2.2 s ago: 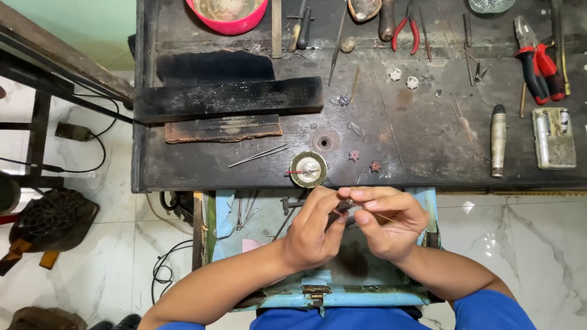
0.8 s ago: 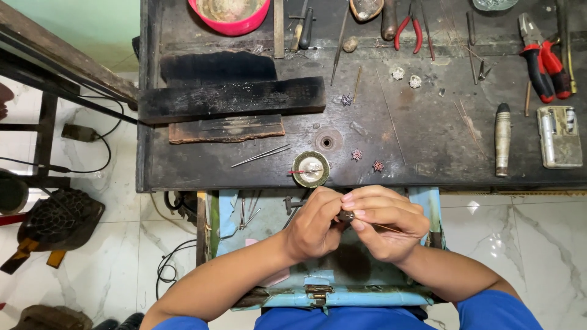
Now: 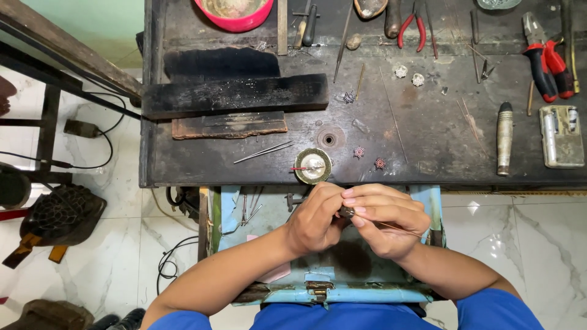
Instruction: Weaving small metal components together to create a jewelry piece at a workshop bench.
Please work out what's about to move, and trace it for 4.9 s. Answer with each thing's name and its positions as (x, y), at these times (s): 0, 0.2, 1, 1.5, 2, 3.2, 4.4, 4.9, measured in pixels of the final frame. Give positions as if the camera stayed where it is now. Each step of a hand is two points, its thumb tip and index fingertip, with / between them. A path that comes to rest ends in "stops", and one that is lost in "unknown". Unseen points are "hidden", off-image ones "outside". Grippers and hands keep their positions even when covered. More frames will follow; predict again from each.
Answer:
small dark pliers with worn reddish handles: (342, 213) (343, 212) (342, 217) (338, 224) (338, 233) (338, 240) (331, 216) (330, 221)
thin copper wire: (387, 225) (388, 225) (387, 232) (388, 239) (376, 246) (374, 239) (389, 219) (384, 224)
left hand: (345, 204)/(351, 196) (344, 205)/(351, 195) (352, 211)/(351, 203) (349, 232)/(348, 220) (356, 236)/(343, 232) (353, 248)/(345, 238) (353, 221)/(357, 219) (352, 225)/(355, 230)
right hand: (350, 215)/(354, 214) (350, 215)/(354, 214) (348, 219)/(353, 219) (351, 228)/(356, 227) (352, 241)/(357, 237) (348, 249)/(344, 219) (351, 220)/(360, 219) (346, 225)/(353, 224)

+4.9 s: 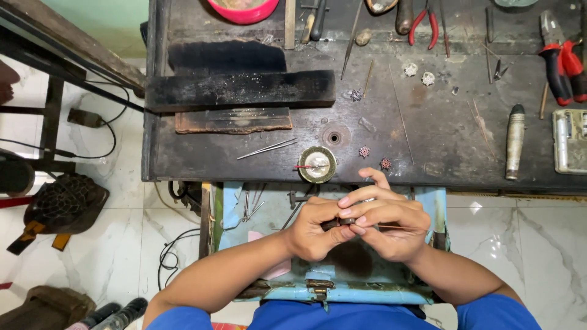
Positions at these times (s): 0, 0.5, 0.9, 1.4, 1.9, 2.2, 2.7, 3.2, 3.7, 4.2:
small dark pliers with worn reddish handles: (334, 223) (334, 222) (333, 220) (334, 215) (334, 218) (353, 223) (343, 237) stops
thin copper wire: (389, 227) (390, 228) (387, 221) (388, 216) (389, 219) (381, 211) (368, 197) (354, 184) (347, 181) hidden
left hand: (356, 227)/(359, 232) (356, 227)/(358, 234) (354, 224)/(357, 226) (353, 217)/(355, 226) (352, 219)/(354, 227) (367, 228)/(367, 222) (362, 224)/(374, 214) (329, 196)/(340, 184) (321, 173)/(331, 174) (325, 166)/(332, 164)
right hand: (349, 227)/(357, 226) (351, 228)/(357, 225) (354, 223)/(360, 221) (354, 216)/(361, 216) (352, 221)/(360, 219) (402, 179)/(416, 185) (379, 163)/(372, 161) (354, 185)/(368, 157) (355, 181)/(366, 168) (365, 164)/(371, 140)

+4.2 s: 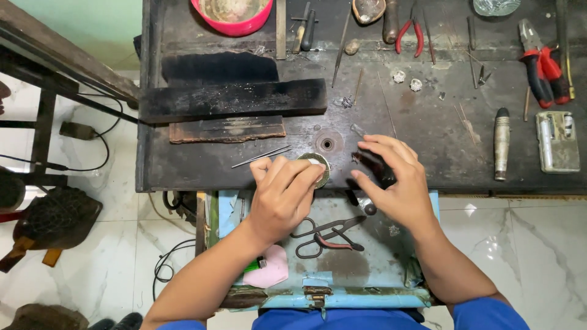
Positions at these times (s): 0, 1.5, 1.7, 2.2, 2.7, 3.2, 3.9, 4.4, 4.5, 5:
woven copper bead: (356, 158) (346, 189) (345, 188) (345, 190) stops
left hand: (317, 173)/(323, 171) (333, 190)/(337, 191) stops
right hand: (356, 171)/(361, 146) (346, 197)/(345, 177) (345, 198)/(345, 175) (343, 201)/(345, 181) (351, 195)/(347, 184) (350, 198)/(346, 188) (348, 195)/(345, 189) stops

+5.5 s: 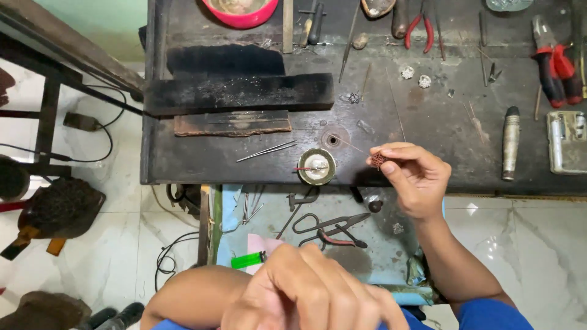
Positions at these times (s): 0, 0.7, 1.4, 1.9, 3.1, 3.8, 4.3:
small dark pliers with worn reddish handles: (341, 239) (341, 239) (346, 241) (363, 244) (350, 193) stops
thin copper wire: (353, 147) (356, 141) (373, 141) (378, 145) (359, 171) (352, 167) (352, 167)
woven copper bead: (377, 159) (381, 156) (396, 157) (405, 167) (379, 183) stops
left hand: (266, 326)/outside outside (347, 243)/(347, 243) (358, 252)/(371, 244) (348, 205)/(354, 176) stops
right hand: (384, 163)/(383, 156) (385, 159)/(386, 151) (403, 163)/(404, 154) (412, 175)/(416, 167) (385, 192)/(390, 183) stops

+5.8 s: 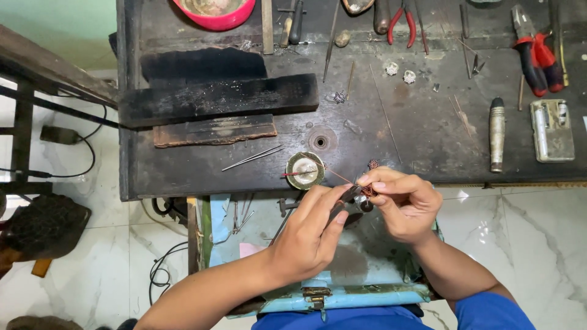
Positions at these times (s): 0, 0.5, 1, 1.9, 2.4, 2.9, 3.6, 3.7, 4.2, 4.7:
small dark pliers with worn reddish handles: (342, 202) (341, 202) (342, 202) (315, 188) (332, 215) (335, 229) (327, 236) (327, 236) (327, 240) (328, 223)
thin copper wire: (342, 177) (342, 176) (342, 177) (350, 194) (355, 204) (314, 198) (336, 205) (338, 205) (346, 213) (367, 193)
woven copper bead: (368, 191) (368, 189) (363, 186) (347, 168) stops
left hand: (342, 215)/(348, 185) (341, 215)/(349, 187) (341, 214)/(343, 191) (328, 184)/(327, 181) (348, 210)/(344, 206) (351, 224)/(348, 224) (350, 246)/(346, 242) (350, 245)/(346, 241) (344, 249)/(341, 242) (347, 239)/(353, 228)
right hand: (375, 197)/(380, 189) (375, 196)/(379, 189) (373, 199)/(371, 182) (345, 173)/(346, 157) (359, 207)/(361, 202) (363, 226)/(383, 212) (355, 248)/(371, 231) (356, 248)/(370, 230) (354, 252)/(365, 234) (355, 227)/(372, 220)

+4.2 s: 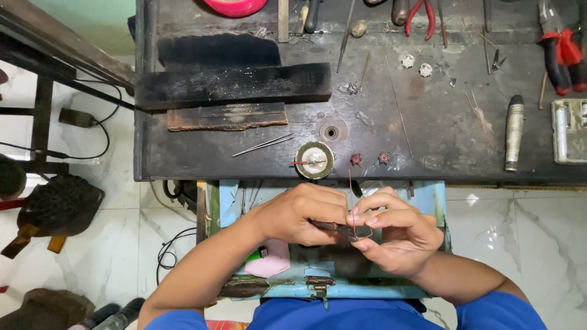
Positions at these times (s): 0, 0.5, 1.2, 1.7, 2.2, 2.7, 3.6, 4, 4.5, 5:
small dark pliers with worn reddish handles: (332, 227) (334, 212) (334, 206) (330, 209) (324, 212) (325, 211) stops
thin copper wire: (352, 202) (374, 183) (365, 170) (352, 182) (348, 187) (347, 185) (344, 184) (344, 180) stops
left hand: (349, 237)/(346, 229) (352, 227)/(358, 218) (354, 213)/(364, 209) (352, 218)/(344, 221) (344, 224)/(340, 222) (346, 221)/(338, 220) (350, 216)/(341, 222) (346, 214)/(338, 220) (348, 217)/(340, 221) (345, 214)/(336, 219)
right hand: (358, 240)/(370, 223) (360, 216)/(378, 209) (360, 206)/(373, 202) (354, 217)/(366, 201) (358, 221)/(364, 212) (358, 219)/(363, 208) (353, 213)/(358, 208) (350, 214)/(358, 203) (353, 211)/(357, 206) (350, 214)/(360, 191)

